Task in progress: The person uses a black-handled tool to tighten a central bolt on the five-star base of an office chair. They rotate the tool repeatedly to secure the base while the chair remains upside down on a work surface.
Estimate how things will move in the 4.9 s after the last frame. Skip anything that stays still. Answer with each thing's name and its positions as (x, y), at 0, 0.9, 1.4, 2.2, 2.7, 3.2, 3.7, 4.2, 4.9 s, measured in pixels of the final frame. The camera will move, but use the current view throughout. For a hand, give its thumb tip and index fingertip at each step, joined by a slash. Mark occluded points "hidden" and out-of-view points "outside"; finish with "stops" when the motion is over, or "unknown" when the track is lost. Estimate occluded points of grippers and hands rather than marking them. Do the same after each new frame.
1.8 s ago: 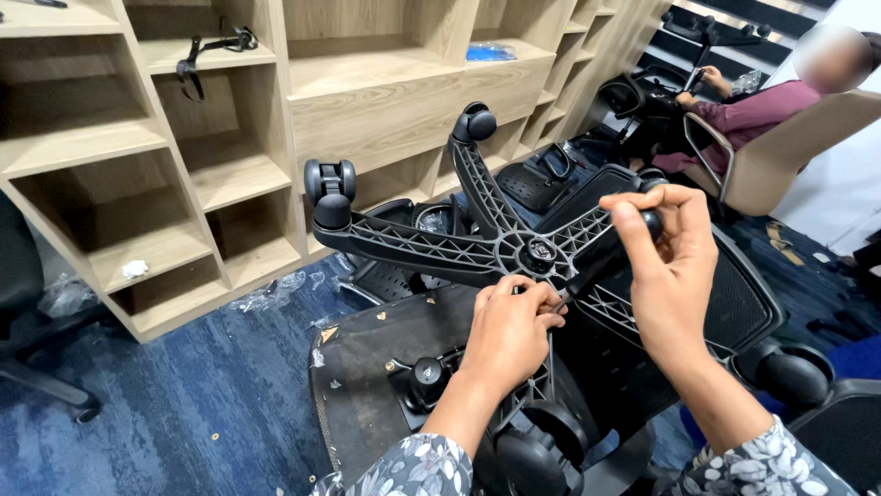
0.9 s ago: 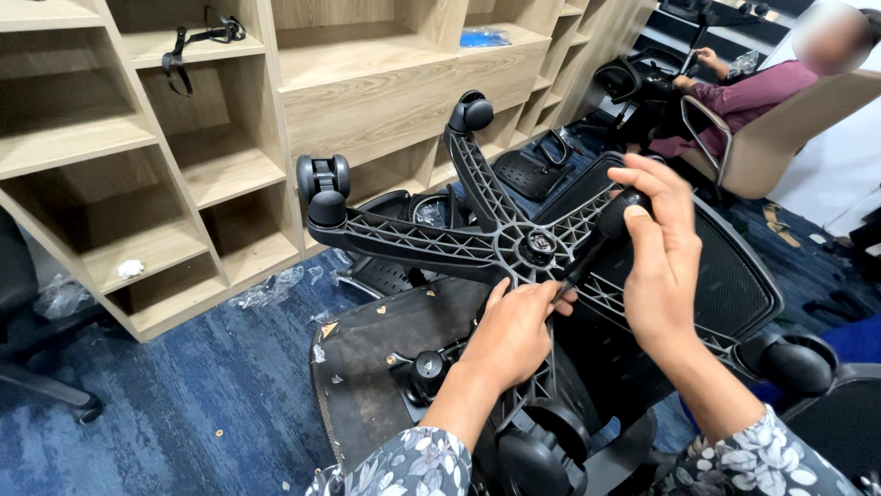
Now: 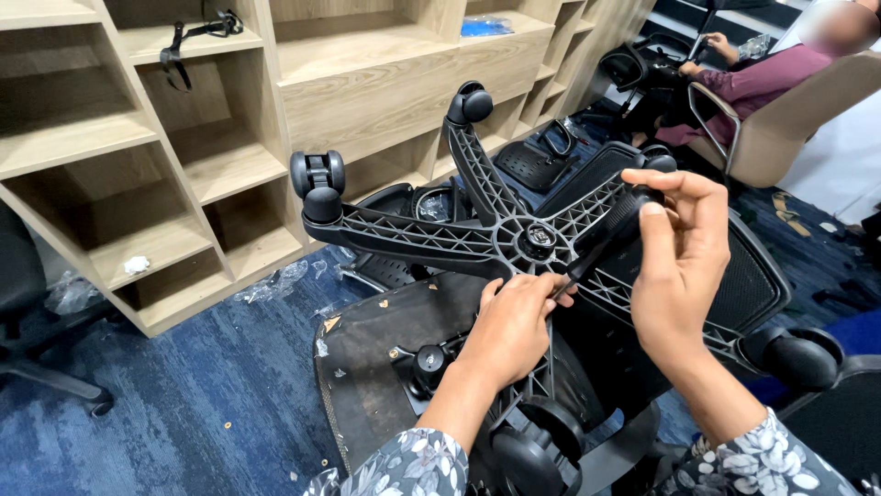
black-handled screwdriver: (610, 234) (592, 250) (600, 238) (607, 231) (604, 241) (592, 234) (609, 250) (596, 231) (589, 236)
left hand: (549, 302)/(568, 285) (560, 312)/(546, 296) (557, 299)/(564, 296) (558, 300)/(570, 286) (561, 304)/(564, 302) (553, 299)/(567, 290) (561, 304)/(557, 297) (557, 306)/(552, 300) (551, 302)/(563, 299)
right hand: (651, 201)/(659, 183) (600, 214)/(613, 198) (627, 213)/(643, 199) (651, 207)/(634, 171) (618, 207)/(647, 206) (598, 210)/(627, 174) (632, 205)/(649, 198) (627, 212)/(622, 178) (602, 219)/(623, 181)

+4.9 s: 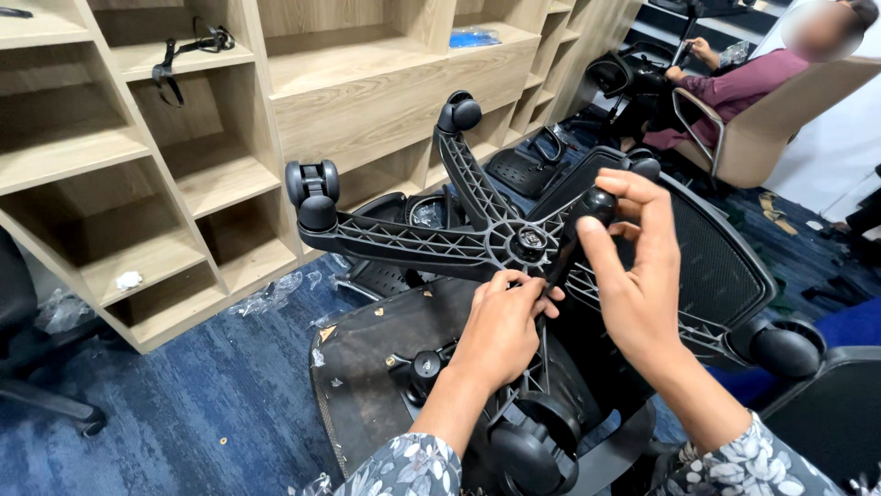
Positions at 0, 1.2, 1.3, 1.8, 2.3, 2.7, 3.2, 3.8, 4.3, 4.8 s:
black-handled screwdriver: (574, 237) (594, 245) (594, 249) (596, 249) (592, 247) (590, 242) (584, 254) (588, 243) (576, 245) (573, 249)
right hand: (586, 220)/(605, 182) (609, 223)/(632, 188) (600, 225)/(642, 197) (624, 224)/(629, 187) (603, 214)/(611, 188) (601, 216)/(621, 193) (590, 225)/(604, 203) (612, 216)/(619, 189) (602, 220)/(617, 204) (584, 213)/(598, 194)

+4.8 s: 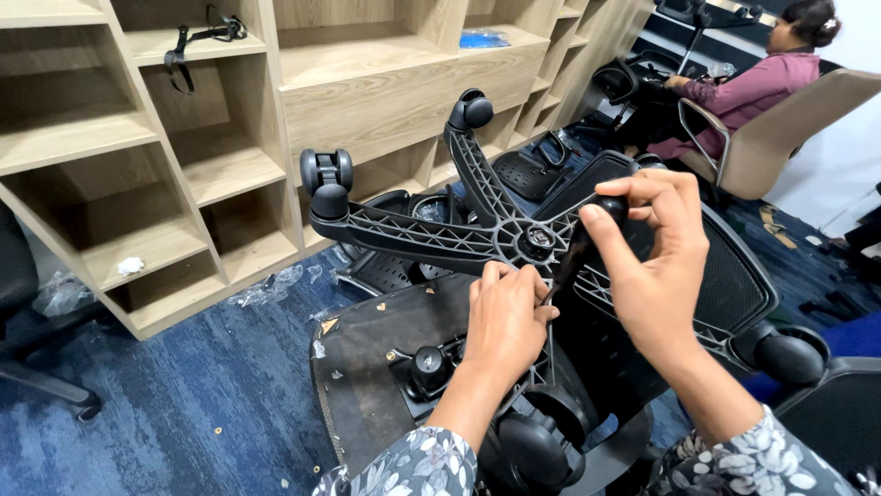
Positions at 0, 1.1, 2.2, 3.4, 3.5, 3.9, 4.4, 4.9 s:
black-handled screwdriver: (578, 244) (598, 236) (582, 219) (586, 225) (589, 226) (590, 224) (597, 227) (602, 222)
left hand: (554, 312)/(540, 300) (545, 308)/(551, 295) (529, 305)/(553, 288) (539, 310)/(553, 288) (540, 313)/(553, 287) (552, 316)/(546, 286) stops
right hand: (590, 209)/(605, 190) (631, 209)/(623, 173) (628, 183)/(606, 158) (618, 195)/(595, 179) (593, 210)/(591, 181) (619, 202)/(608, 187) (615, 214)/(610, 191) (595, 226)/(583, 198)

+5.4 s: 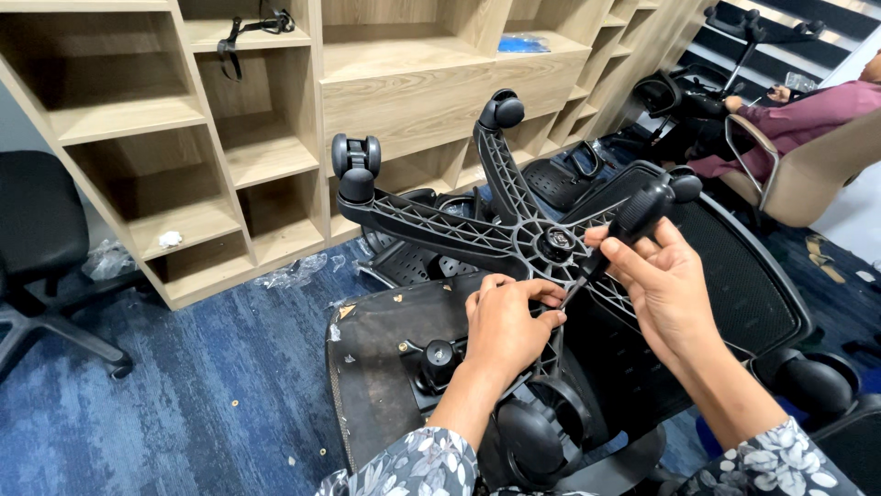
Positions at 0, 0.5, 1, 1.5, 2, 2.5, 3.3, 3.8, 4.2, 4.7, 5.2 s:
right hand: (610, 240)/(616, 216) (616, 245)/(612, 212) (633, 230)/(634, 207) (636, 234)/(639, 193) (650, 217)/(638, 176) (654, 212)/(665, 190) (663, 203)/(666, 183) (696, 207)/(698, 185) (659, 205)/(655, 191) (670, 205)/(670, 181) (658, 209)/(665, 175)

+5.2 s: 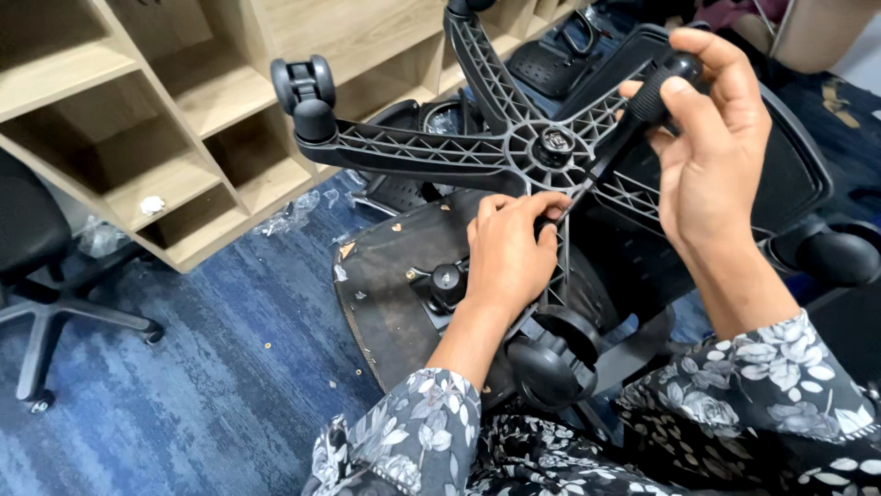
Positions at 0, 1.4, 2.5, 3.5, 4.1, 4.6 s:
black-handled screwdriver: (630, 127) (665, 177) (661, 173) (661, 158) (652, 151) (638, 141)
black office chair with five-star caster base: (553, 147) (550, 146) (547, 147) (548, 146) (541, 146) (509, 127)
left hand: (549, 231)/(567, 206) (546, 235)/(567, 218) (534, 231)/(503, 238) (531, 226)/(506, 261) (532, 234)/(516, 268) (507, 210)/(489, 244)
right hand: (673, 81)/(680, 35) (685, 189)/(707, 118) (665, 185)/(705, 119) (663, 163)/(712, 103) (658, 146)/(701, 88) (643, 149)/(678, 75)

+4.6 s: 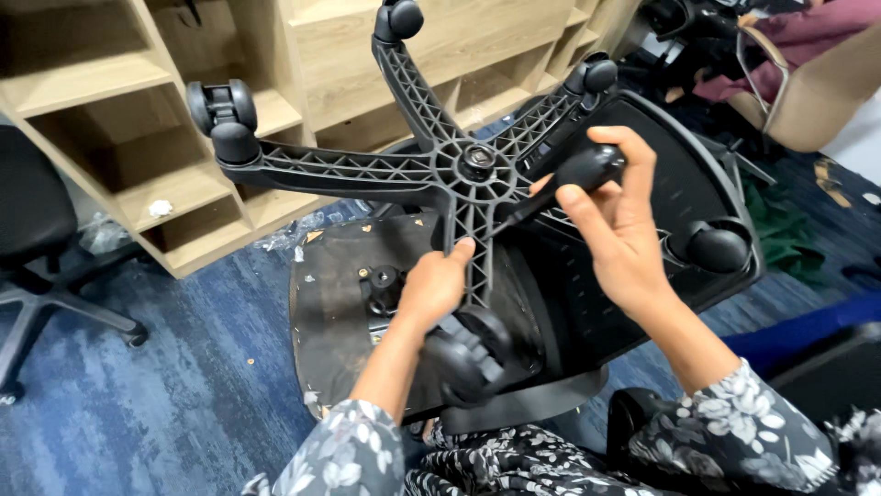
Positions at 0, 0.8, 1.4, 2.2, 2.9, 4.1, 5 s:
black-handled screwdriver: (562, 185) (558, 162) (561, 150) (551, 155) (546, 161) (536, 146) (539, 142)
black office chair with five-star caster base: (476, 163) (489, 170) (496, 165) (488, 169) (493, 171) (489, 169) (498, 169)
left hand: (465, 238)/(450, 269) (467, 259)/(442, 271) (527, 226)/(497, 192) (475, 233)/(481, 211) (480, 239)/(480, 223) (477, 255)/(484, 221) (474, 253)/(480, 198)
right hand: (565, 192)/(596, 131) (580, 167)/(581, 103) (594, 158)/(571, 95) (582, 152)/(563, 94) (552, 135)/(561, 97) (563, 122)/(551, 77) (562, 104)/(544, 64)

